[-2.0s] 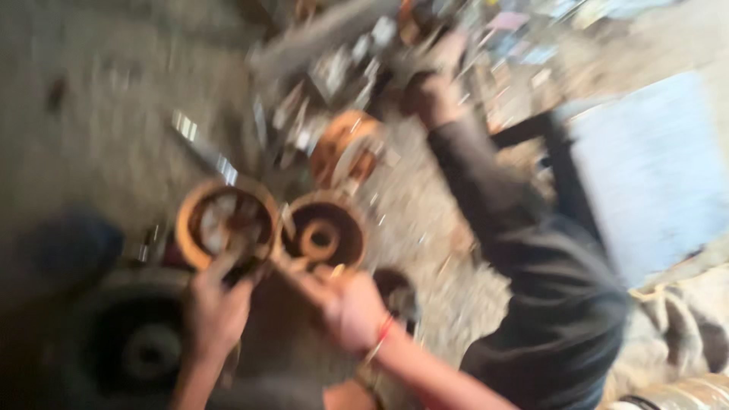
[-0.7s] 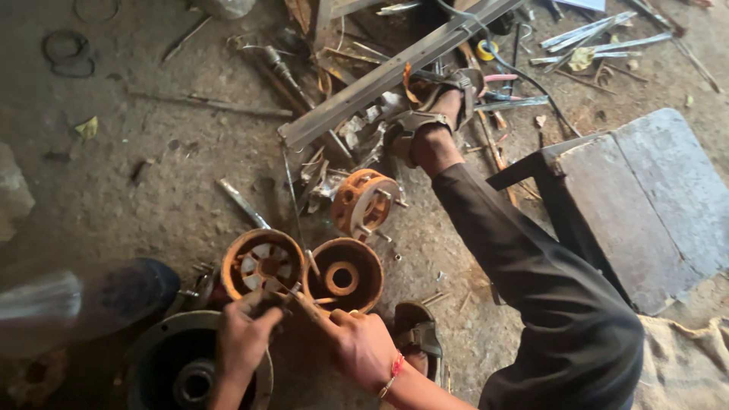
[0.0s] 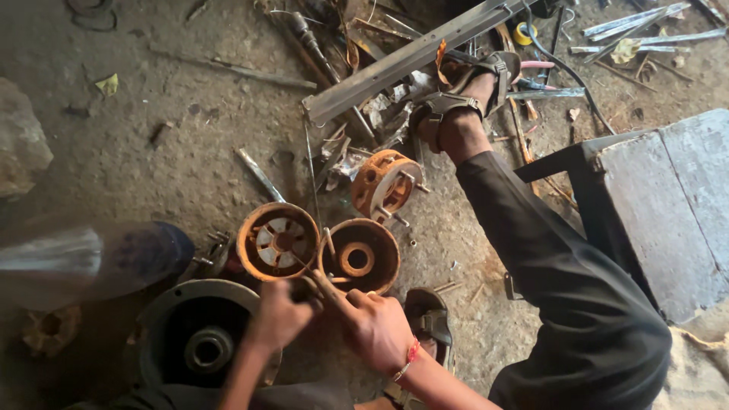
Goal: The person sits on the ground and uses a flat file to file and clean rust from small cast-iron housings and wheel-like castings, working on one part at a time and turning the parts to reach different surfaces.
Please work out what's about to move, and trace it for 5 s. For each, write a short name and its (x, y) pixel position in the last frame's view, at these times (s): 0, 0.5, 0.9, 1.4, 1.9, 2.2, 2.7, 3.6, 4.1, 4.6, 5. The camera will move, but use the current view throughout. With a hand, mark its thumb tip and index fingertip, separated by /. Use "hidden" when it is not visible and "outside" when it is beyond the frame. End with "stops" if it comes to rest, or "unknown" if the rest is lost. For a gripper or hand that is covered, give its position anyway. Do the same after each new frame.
flat metal file: (316, 274) (313, 274) (313, 271) (323, 275) (321, 271) (320, 269) (327, 265) (324, 257) stops
small dark metal ring casting: (304, 293) (307, 297) (316, 295) (315, 290) (312, 283) (310, 279) (321, 285) (319, 279) (322, 279) (312, 270) (320, 275)
left hand: (318, 301)/(321, 287) (325, 308)/(326, 294) (326, 303)/(323, 278) (324, 298)/(319, 282) (319, 297)/(313, 283) (326, 298)/(321, 283) (334, 303)/(325, 282) (332, 294)/(328, 271) (334, 288)/(326, 271) (321, 282)/(326, 264) (333, 288)/(331, 269)
right hand: (345, 325)/(320, 272) (345, 323)/(323, 275) (347, 325)/(325, 278) (354, 322)/(328, 276) (356, 318)/(327, 273) (357, 313)/(329, 270) (359, 313)/(337, 280) (358, 302)/(331, 260) (357, 307)/(337, 266) (358, 308)/(336, 264) (356, 306)/(332, 259)

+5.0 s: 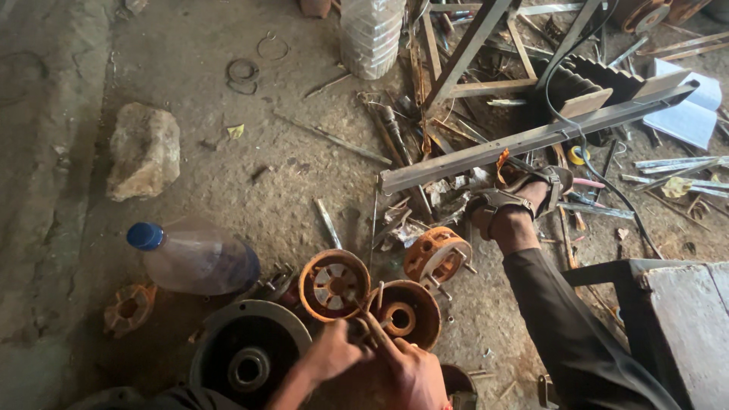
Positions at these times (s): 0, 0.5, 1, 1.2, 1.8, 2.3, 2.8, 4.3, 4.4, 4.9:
small dark metal ring casting: (359, 331) (350, 322) (338, 315) (355, 335) (359, 337) (353, 326) (341, 317) (350, 337) (349, 339) (341, 332)
left hand: (369, 348)/(370, 329) (357, 336)/(357, 326) (344, 332)/(347, 312) (363, 353)/(372, 334) (363, 348)/(358, 333) (365, 346)/(370, 331) (353, 329)/(352, 311) (362, 354)/(368, 335) (358, 355)/(361, 325) (353, 350)/(359, 336)

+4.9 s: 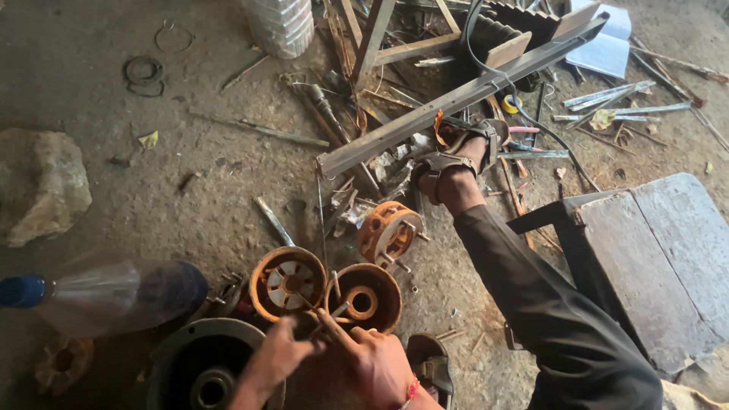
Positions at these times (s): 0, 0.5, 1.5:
small dark metal ring casting: (305, 326) (289, 319) (313, 335)
left hand: (321, 341)/(325, 325) (304, 329)/(313, 315) (325, 346)/(318, 334)
right hand: (350, 367)/(328, 313) (349, 371)/(331, 329) (350, 371)/(328, 316)

